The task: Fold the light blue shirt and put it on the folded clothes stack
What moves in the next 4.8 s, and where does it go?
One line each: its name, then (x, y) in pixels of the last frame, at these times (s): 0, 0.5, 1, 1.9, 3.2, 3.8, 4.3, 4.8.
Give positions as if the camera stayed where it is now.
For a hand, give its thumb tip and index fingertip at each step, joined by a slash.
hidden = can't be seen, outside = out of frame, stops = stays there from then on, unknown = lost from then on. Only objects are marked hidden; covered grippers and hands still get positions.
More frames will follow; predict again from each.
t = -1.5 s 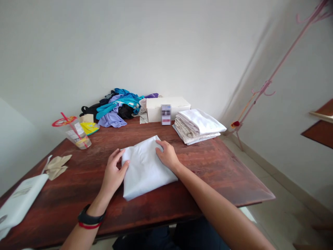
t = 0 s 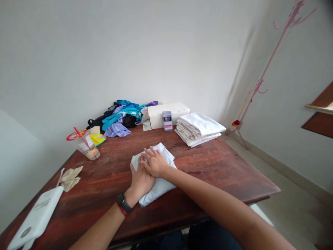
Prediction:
folded light blue shirt: (153, 176) (154, 178) (156, 173) (151, 175) (155, 174) (157, 166) (157, 171) (158, 171)
left hand: (152, 170)/(151, 157) (148, 167)/(149, 157) (134, 159)/(131, 156) (133, 160)/(137, 155) (142, 162)/(132, 153) (141, 158)/(143, 156) (149, 163)/(152, 165) unknown
right hand: (143, 161)/(142, 154) (147, 160)/(148, 153) (163, 154)/(165, 149) (161, 156)/(167, 155) (165, 159)/(168, 149) (167, 150)/(169, 145) (165, 150)/(167, 146) (163, 151)/(162, 154)

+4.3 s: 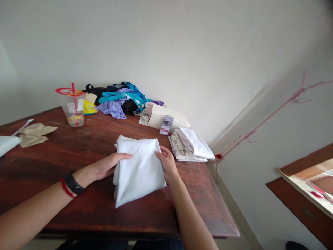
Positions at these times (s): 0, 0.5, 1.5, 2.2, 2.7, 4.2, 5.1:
folded light blue shirt: (139, 169) (140, 169) (140, 165) (144, 164) (188, 173) (201, 142) (202, 140)
right hand: (156, 151)/(159, 148) (155, 151)/(150, 154) (159, 149)/(155, 149) (159, 148)/(155, 149) (204, 155)/(198, 156) (178, 138)/(183, 132) (146, 164)/(146, 149)

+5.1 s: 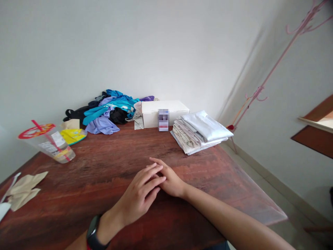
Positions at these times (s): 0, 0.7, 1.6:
left hand: (156, 187)/(168, 179) (155, 198)/(181, 192) (158, 199)/(177, 192)
right hand: (152, 178)/(146, 162) (147, 197)/(140, 179) (149, 198)/(141, 182)

